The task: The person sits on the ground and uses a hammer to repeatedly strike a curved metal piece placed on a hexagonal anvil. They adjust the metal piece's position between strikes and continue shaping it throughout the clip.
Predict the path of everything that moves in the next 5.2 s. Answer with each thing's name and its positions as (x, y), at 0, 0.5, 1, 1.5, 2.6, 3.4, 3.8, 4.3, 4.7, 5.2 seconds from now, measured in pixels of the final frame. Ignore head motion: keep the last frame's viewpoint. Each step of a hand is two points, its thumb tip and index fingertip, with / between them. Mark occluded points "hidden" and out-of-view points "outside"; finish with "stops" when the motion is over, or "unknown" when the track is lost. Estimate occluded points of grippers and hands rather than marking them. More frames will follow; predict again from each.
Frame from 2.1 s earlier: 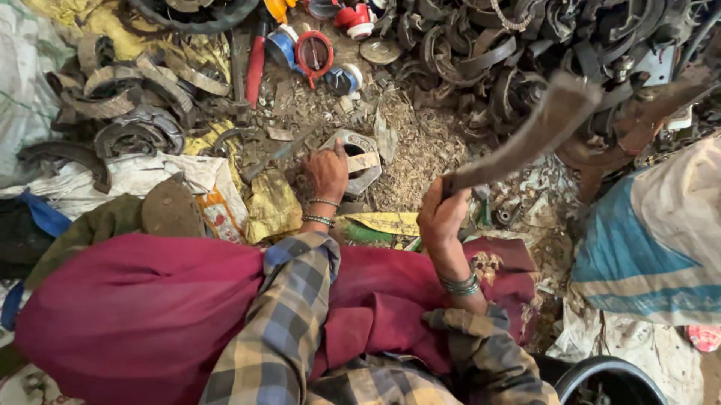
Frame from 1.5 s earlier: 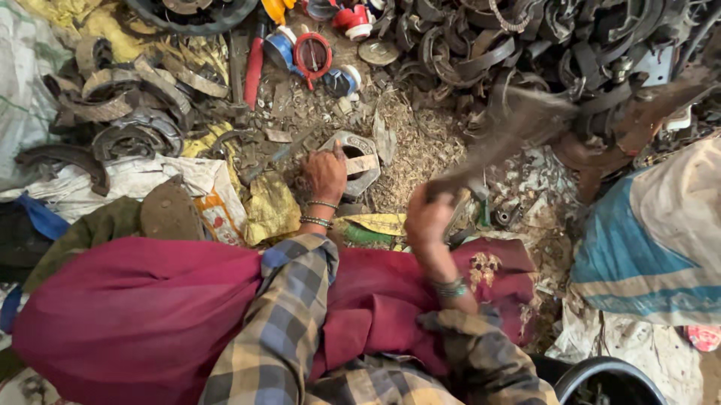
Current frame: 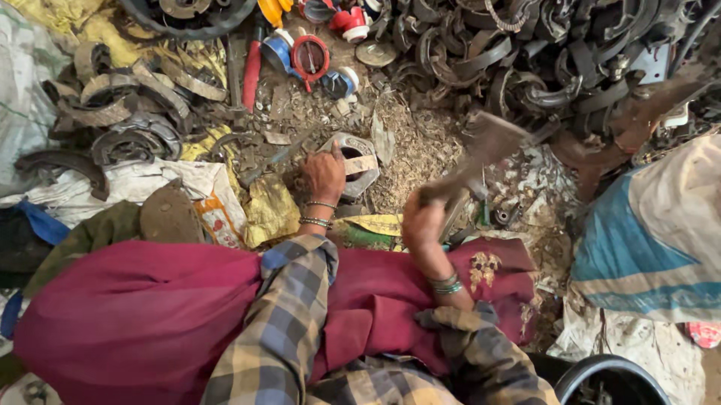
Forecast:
long curved metal blade with dark handle: (467, 163) (453, 160) (434, 142) (403, 149) (411, 149) (403, 186) (386, 234) (392, 220) (432, 196) (471, 162)
curved brake shoe with pale lining: (355, 165) (354, 167) (354, 165) (353, 168) (351, 176) (354, 167) (202, 101) (94, 181) stops
left hand: (337, 144)/(331, 164) (335, 144)/(329, 164) (336, 144)/(330, 165) (337, 144)/(331, 163) (337, 153)/(331, 163) (339, 148)/(333, 172) (222, 119)/(249, 126) (291, 129)/(290, 122) (360, 175)/(358, 168) (372, 179)/(366, 169)
right hand: (408, 191)/(412, 192) (402, 197)/(405, 195) (400, 194)/(408, 191) (397, 198)/(408, 194) (396, 194)/(405, 189) (404, 194)/(411, 196) (414, 200)/(418, 196) (404, 204)/(407, 200) (400, 199)/(403, 193) (480, 133)/(502, 118)

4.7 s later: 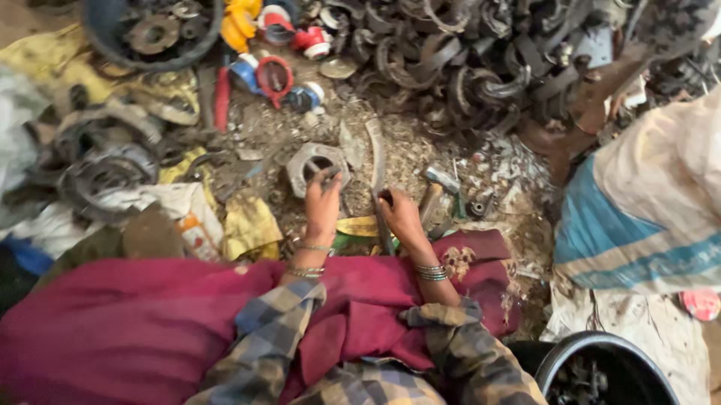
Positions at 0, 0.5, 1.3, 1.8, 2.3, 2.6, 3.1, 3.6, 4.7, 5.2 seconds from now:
steel hammer with wooden handle: (433, 196) (433, 196) (433, 196) (433, 196) (433, 196) (433, 196) (433, 196) (433, 196) (433, 206) (426, 183)
dark curved brake shoe: (460, 92) (460, 92) (468, 93) (449, 112) (392, 159) (389, 162) (381, 164) (347, 165) stops
left hand: (338, 177)/(337, 171) (353, 181)/(347, 173) (363, 186)/(358, 176) (367, 186)/(361, 176) (391, 190)/(380, 168) (382, 191)/(377, 169) (385, 192)/(372, 165) (349, 188)/(341, 167) (340, 194)/(334, 174) (330, 186)/(331, 188)
right hand: (381, 200)/(384, 194) (456, 134)/(476, 119) (453, 121)/(464, 109) (449, 124)/(458, 117) (403, 175)/(402, 165) (400, 177)/(397, 168) (392, 178)/(390, 169) (410, 174)/(407, 168) (431, 186)/(430, 188) (409, 185)/(417, 182)

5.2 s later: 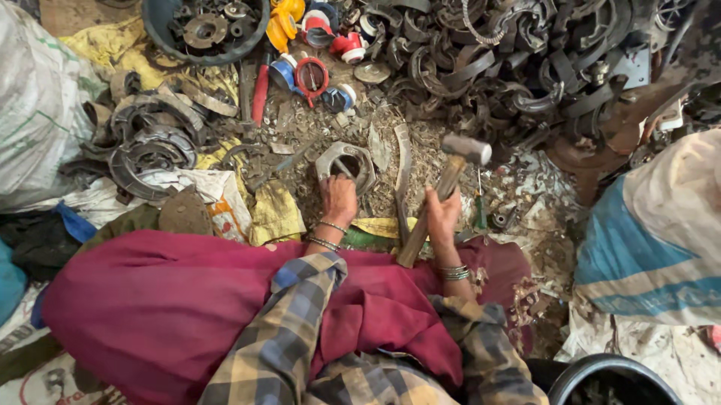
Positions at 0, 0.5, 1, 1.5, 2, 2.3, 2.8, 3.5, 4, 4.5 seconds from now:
steel hammer with wooden handle: (445, 186) (391, 176) (393, 170) (474, 150) (460, 142) (382, 171) (468, 150) (462, 150) (466, 148) (386, 177)
right hand: (428, 187)/(436, 185) (380, 195)/(393, 185) (385, 191)/(403, 170) (427, 164)/(453, 154) (429, 165)/(452, 157) (387, 193)/(397, 179) (430, 167)/(451, 156) (422, 168)/(435, 163) (437, 172)/(452, 163) (381, 201)/(393, 193)

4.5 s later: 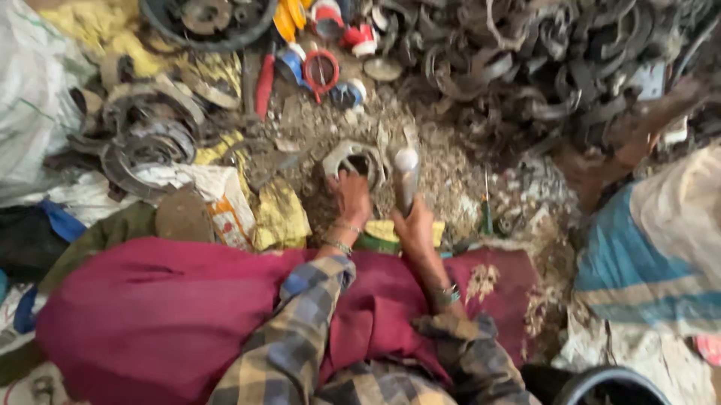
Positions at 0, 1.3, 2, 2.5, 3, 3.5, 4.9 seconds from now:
steel hammer with wooden handle: (406, 182) (417, 170) (436, 163) (404, 184) (482, 158) (463, 165) (505, 166)
right hand: (392, 203)/(405, 195) (399, 193)/(410, 190) (413, 191)/(422, 186) (393, 208)/(414, 192) (447, 177)/(451, 171) (439, 181)/(436, 180) (463, 183)/(462, 179)

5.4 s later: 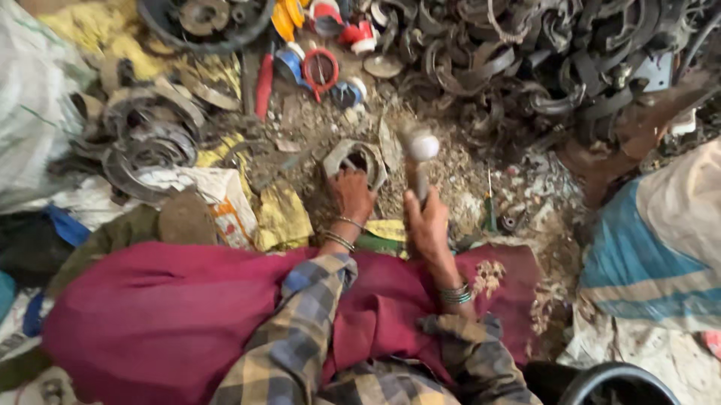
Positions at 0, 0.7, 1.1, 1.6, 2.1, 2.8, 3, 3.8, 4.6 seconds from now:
steel hammer with wooden handle: (419, 169) (447, 163) (426, 171) (573, 186) (462, 160) (461, 160) (559, 174) (449, 167) (396, 179)
right hand: (409, 194)/(414, 200) (435, 187)/(429, 195) (403, 188)/(404, 198) (499, 198)/(496, 174) (446, 182)/(439, 185) (443, 182)/(438, 183) (492, 200)/(486, 179) (420, 189)/(421, 187) (397, 198)/(402, 202)

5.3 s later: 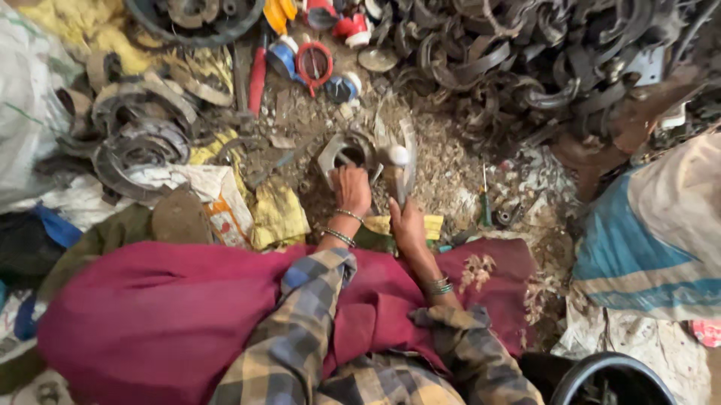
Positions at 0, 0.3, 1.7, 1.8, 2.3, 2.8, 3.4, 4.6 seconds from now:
steel hammer with wooden handle: (400, 178) (472, 153) (486, 152) (556, 162) (436, 159) (400, 174) (397, 179) (529, 174)
right hand: (395, 192)/(399, 197) (453, 177)/(445, 178) (459, 179)/(448, 174) (498, 184)/(491, 166) (426, 188)/(424, 187) (393, 193)/(397, 199) (397, 194)/(402, 192) (464, 190)/(456, 176)

